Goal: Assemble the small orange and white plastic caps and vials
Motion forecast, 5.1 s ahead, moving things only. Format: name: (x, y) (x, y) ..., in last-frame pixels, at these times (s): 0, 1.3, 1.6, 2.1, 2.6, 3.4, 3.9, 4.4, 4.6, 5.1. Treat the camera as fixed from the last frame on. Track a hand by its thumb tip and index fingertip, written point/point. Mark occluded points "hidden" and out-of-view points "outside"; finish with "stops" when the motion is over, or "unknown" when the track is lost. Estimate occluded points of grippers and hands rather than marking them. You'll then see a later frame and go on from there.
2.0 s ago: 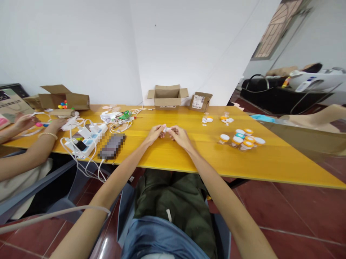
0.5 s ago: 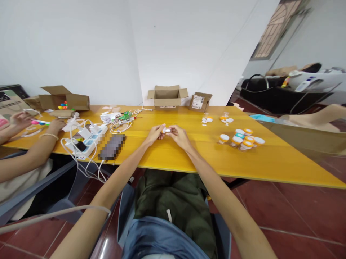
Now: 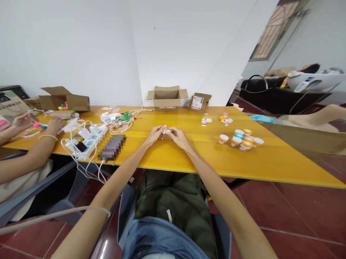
left hand: (168, 125)/(164, 134) (167, 125)/(165, 134) (167, 124)/(165, 133) (167, 123)/(164, 134) (167, 125)/(164, 134) (169, 129)/(168, 130) (170, 131)/(169, 130) stops

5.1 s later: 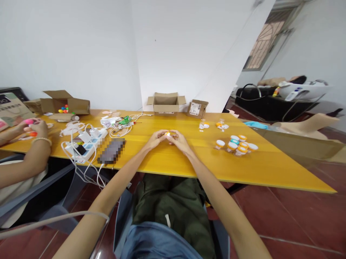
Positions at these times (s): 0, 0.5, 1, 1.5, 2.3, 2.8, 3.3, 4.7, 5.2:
clear vial with orange and white cap: (168, 135) (168, 135) (168, 135) (168, 135) (170, 135) (177, 143) (223, 152) stops
right hand: (165, 136)/(167, 132) (164, 138)/(167, 132) (165, 135)/(167, 131) (166, 135)/(166, 132) (166, 137)/(165, 133) (176, 147)/(172, 138) (214, 153)/(220, 148) unknown

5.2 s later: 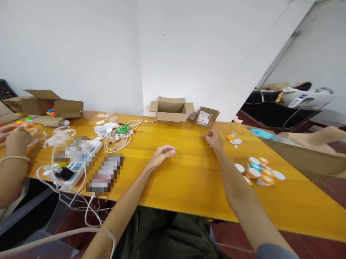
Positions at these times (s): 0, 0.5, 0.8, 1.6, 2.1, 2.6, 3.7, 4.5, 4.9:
white round cap: hidden hidden hidden (170, 155) (172, 151) (176, 151) stops
clear plastic vial: (210, 134) (189, 141) hidden hidden hidden hidden hidden hidden hidden
left hand: (176, 151)/(175, 151) (175, 147)/(174, 148) (167, 144)/(168, 142) (165, 154)/(169, 150) (169, 154)/(168, 154) (167, 151)/(168, 153) (165, 150)/(167, 149) (166, 152)/(166, 154) (166, 151)/(167, 153)
right hand: (203, 135)/(205, 135) (182, 143)/(185, 143) (162, 149)/(160, 147) (168, 155)/(165, 152) (171, 152)/(168, 151) (174, 153)/(170, 152) (177, 153)/(175, 153) (173, 154)/(169, 153) (176, 153)/(171, 153)

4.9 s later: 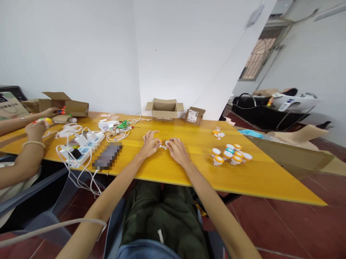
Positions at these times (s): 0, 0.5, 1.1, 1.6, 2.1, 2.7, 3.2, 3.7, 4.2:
orange round cap: hidden hidden (162, 144) (162, 144) (169, 147) (168, 148) (168, 146) (165, 149) (163, 151)
left hand: (160, 144)/(160, 146) (162, 146)/(162, 148) (154, 141)/(157, 139) (156, 145)/(158, 138) (158, 147)/(162, 148) (161, 149)/(163, 150) (165, 150)/(165, 151) (160, 145)/(162, 146) (160, 145)/(162, 147)
right hand: (168, 146)/(164, 146) (170, 145)/(165, 144) (161, 143)/(157, 144) (160, 141)/(159, 144) (169, 148)/(168, 150) (168, 149)/(167, 149) (168, 147)/(168, 147) (164, 150)/(164, 149) (162, 153)/(162, 154)

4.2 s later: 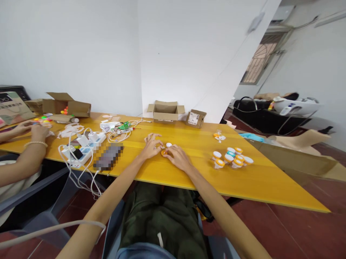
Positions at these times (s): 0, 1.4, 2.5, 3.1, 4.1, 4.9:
left hand: (161, 147)/(163, 148) (158, 147)/(162, 147) (165, 155)/(165, 152) (165, 156)/(165, 154) (165, 157)/(165, 154) (166, 159)/(166, 153)
right hand: (163, 155)/(163, 155) (169, 150)/(165, 151) stops

